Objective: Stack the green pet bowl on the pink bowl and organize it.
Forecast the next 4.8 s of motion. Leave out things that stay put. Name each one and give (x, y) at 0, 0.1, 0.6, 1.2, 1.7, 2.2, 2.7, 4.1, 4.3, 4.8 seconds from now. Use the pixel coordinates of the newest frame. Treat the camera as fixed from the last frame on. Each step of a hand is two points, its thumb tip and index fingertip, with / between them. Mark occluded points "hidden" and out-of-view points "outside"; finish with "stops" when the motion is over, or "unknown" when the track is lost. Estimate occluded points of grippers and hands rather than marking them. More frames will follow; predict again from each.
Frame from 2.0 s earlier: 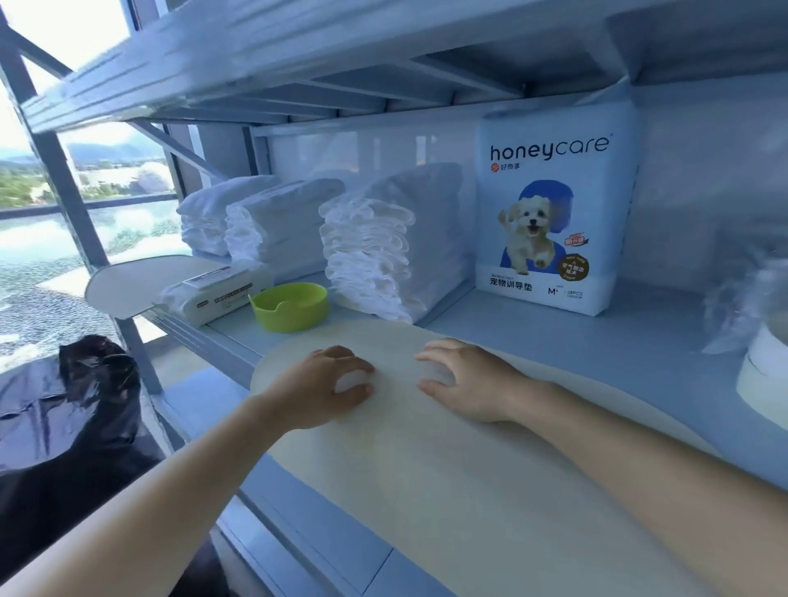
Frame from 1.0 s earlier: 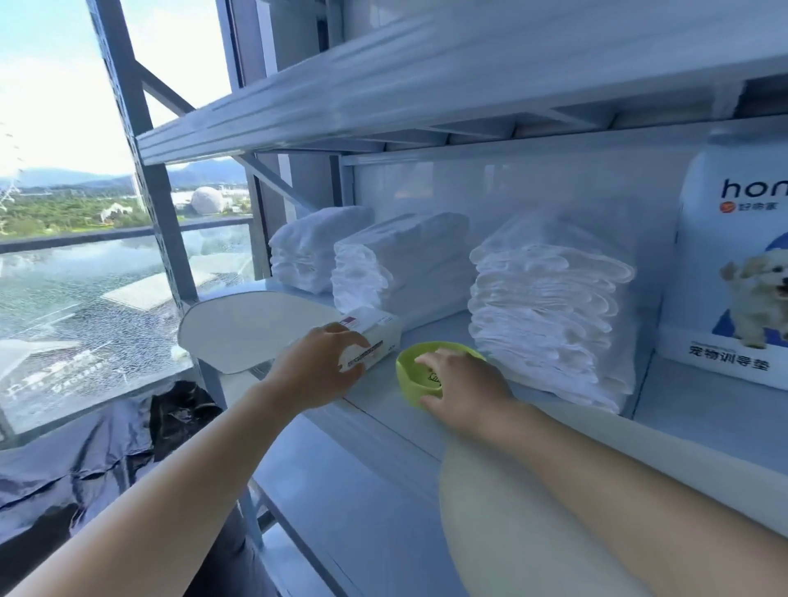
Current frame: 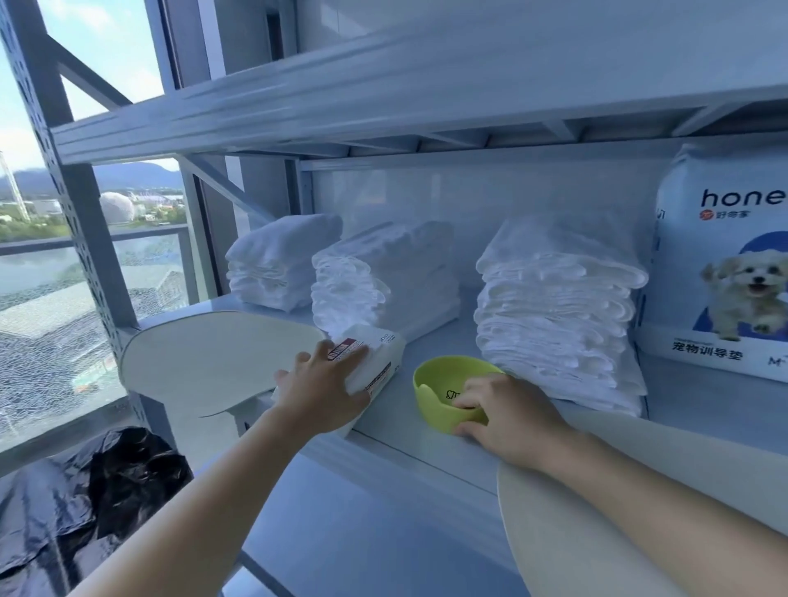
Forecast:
green pet bowl: (452, 390) (452, 390) (535, 396) outside outside outside outside outside outside hidden
white wet wipes pack: (358, 366) (361, 368) (440, 364) outside outside outside outside hidden hidden hidden
left hand: (366, 388)/(367, 342) (370, 389)/(370, 343) (424, 385)/(430, 333) outside outside outside outside outside outside outside
right hand: (451, 422)/(451, 413) (456, 418)/(451, 402) (534, 425)/(518, 399) outside outside outside outside outside outside outside

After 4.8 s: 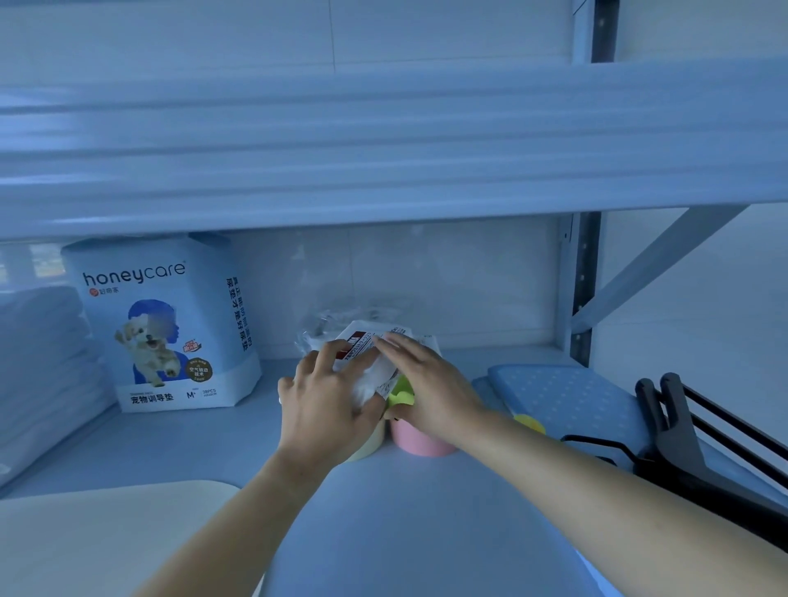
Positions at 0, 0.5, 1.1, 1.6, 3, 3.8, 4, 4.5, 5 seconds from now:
white wet wipes pack: (367, 358) (377, 360) (422, 335) (436, 337) (412, 337) (410, 335) (414, 341) stops
white pet bowl: (339, 398) (339, 398) (339, 398) (339, 398) (339, 398) (339, 398) (339, 398) (355, 402) (348, 398)
left hand: (374, 396)/(378, 350) (379, 429)/(372, 340) (400, 391)/(408, 326) (418, 364)/(429, 317) (391, 344)/(403, 331) (391, 350)/(399, 334) (384, 345)/(394, 324) (373, 387)/(379, 371) (357, 406)/(339, 419)
right hand: (381, 409)/(373, 334) (418, 364)/(389, 323) (437, 397)/(428, 306) (466, 383)/(448, 333) (427, 359)/(418, 326) (426, 343)/(420, 326) (423, 338)/(416, 321) (416, 408)/(413, 393) (419, 408)/(421, 406)

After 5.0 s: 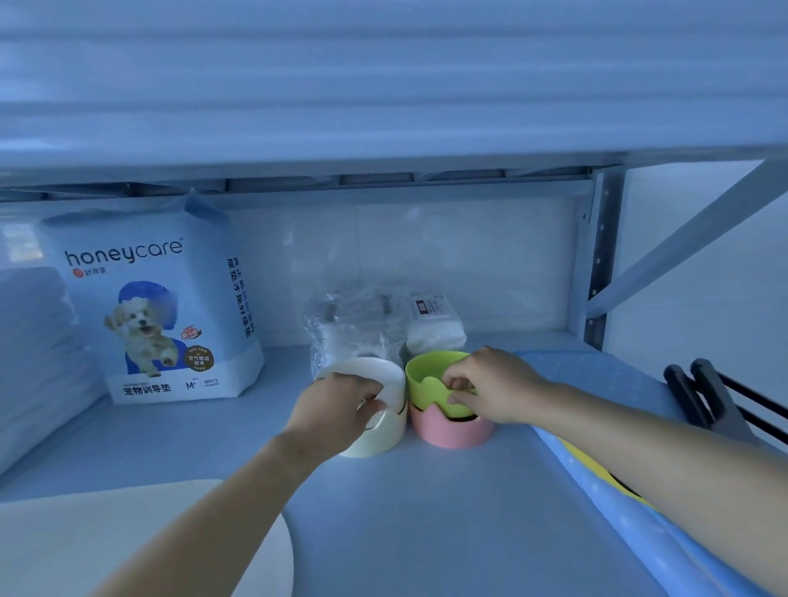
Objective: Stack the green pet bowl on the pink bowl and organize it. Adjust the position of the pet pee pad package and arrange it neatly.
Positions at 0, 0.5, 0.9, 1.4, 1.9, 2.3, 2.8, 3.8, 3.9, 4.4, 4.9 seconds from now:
green pet bowl: (438, 382) (438, 382) (457, 378) stops
left hand: (380, 397)/(363, 411) (385, 417)/(384, 385) (356, 429)/(356, 388) (207, 517)/(210, 477) (106, 480)/(113, 445) (99, 444)/(112, 407) (120, 421)/(124, 371) (141, 403)/(132, 347) (139, 399)/(130, 345) (134, 405)/(124, 350) (142, 403)/(131, 353)
right hand: (447, 398)/(449, 395) (448, 405)/(455, 398) (400, 419)/(380, 393) (259, 513)/(247, 473) (171, 466)/(165, 439) (180, 426)/(179, 394) (184, 407)/(179, 370) (204, 393)/(197, 353) (208, 391)/(205, 351) (212, 394)/(200, 352) (217, 393)/(208, 349)

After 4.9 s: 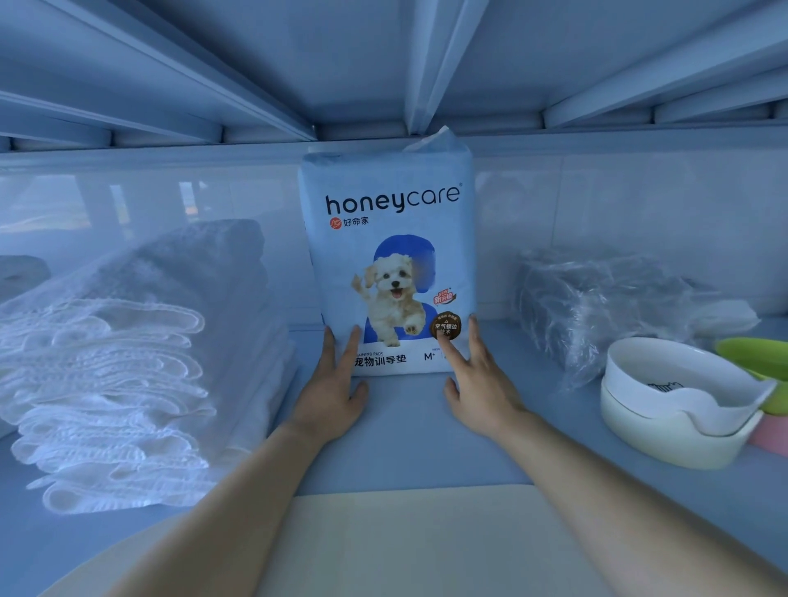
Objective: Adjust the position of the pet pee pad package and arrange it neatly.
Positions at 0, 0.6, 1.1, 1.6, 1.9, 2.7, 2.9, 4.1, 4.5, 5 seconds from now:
blue honeycare pee pad package: (392, 261) (389, 261) (448, 257) (443, 256) (441, 254) stops
large white oval mat: (412, 545) (412, 545) (412, 545) (412, 545) (412, 545) (412, 545) (412, 545) outside outside outside
left hand: (363, 380)/(352, 323) (380, 367)/(356, 301) (416, 374)/(425, 310) (395, 356)/(412, 300) (406, 365)/(413, 322) (427, 407)/(429, 393) (439, 448)/(445, 435) outside/(374, 547) outside/(372, 560) outside/(371, 560)
right hand: (451, 373)/(439, 322) (453, 367)/(445, 319) (469, 348)/(469, 302) (478, 353)/(473, 305) (477, 355)/(469, 312) (473, 399)/(470, 381) (475, 443)/(471, 440) (506, 484)/(503, 475) outside/(426, 535) outside/(442, 530)

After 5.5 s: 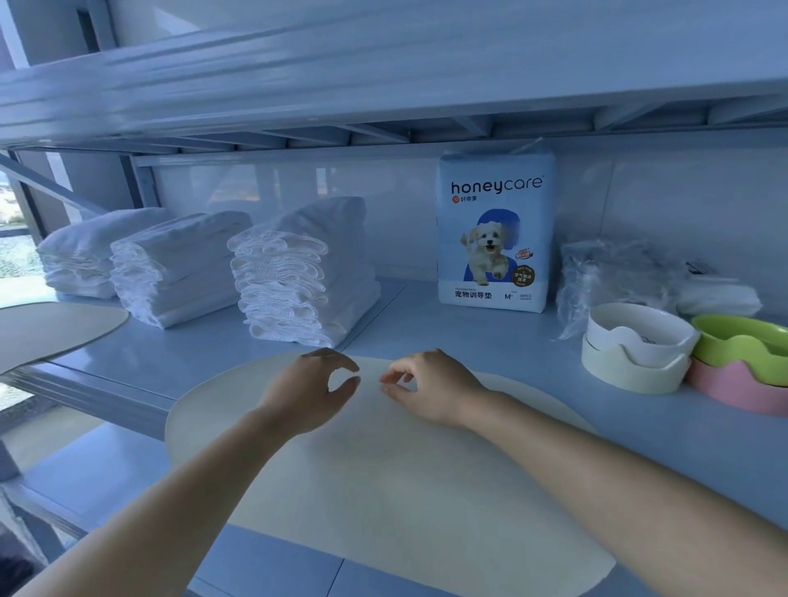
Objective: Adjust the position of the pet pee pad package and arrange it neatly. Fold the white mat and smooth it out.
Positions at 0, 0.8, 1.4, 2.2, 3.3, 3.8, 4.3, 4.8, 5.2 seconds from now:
small white oval mat: (52, 331) (52, 331) (52, 331) (22, 344) (166, 345) (251, 324) (363, 430) stops
left hand: (355, 375)/(359, 368) (151, 332)/(161, 324) (21, 367)/(31, 347) outside/(5, 347) (36, 360)/(48, 353) (136, 276)/(164, 269) (259, 417)/(296, 413) (275, 427)/(317, 421) (280, 390)/(329, 412)
right hand: (379, 382)/(380, 379) (174, 335)/(177, 334) (62, 345)/(68, 346) (40, 337)/(42, 344) (166, 291)/(161, 296) (320, 281)/(314, 289) (423, 445)/(410, 446) (402, 410)/(396, 400) (418, 392)/(414, 391)

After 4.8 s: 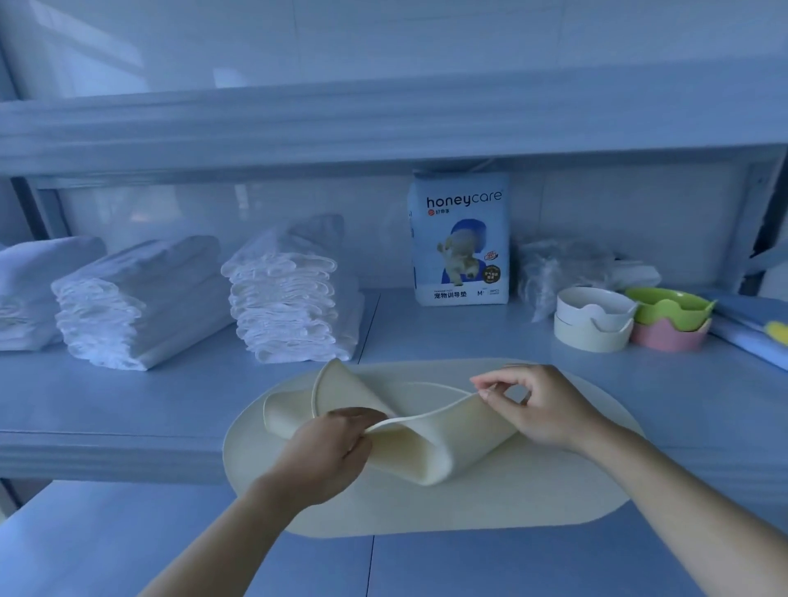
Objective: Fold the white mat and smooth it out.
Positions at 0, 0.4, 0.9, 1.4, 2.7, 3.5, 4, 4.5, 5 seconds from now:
small white oval mat: (400, 431) (405, 431) (413, 424) (417, 426) (524, 355) (552, 377) (556, 373) (542, 354) (469, 371)
left hand: (367, 431)/(399, 419) (384, 393)/(417, 407) (398, 363)/(403, 334) (390, 388)/(392, 375) (464, 335)/(495, 300) (569, 382)/(576, 383) (636, 406)/(611, 392) (595, 399)/(592, 363) (412, 379)/(436, 380)
right hand: (479, 392)/(468, 386) (485, 375)/(477, 376) (454, 346)/(448, 345) (447, 389)/(443, 389) (547, 328)/(557, 325) (609, 386)/(603, 379) (654, 425)/(626, 390) (603, 375)/(599, 365) (500, 388)/(497, 380)

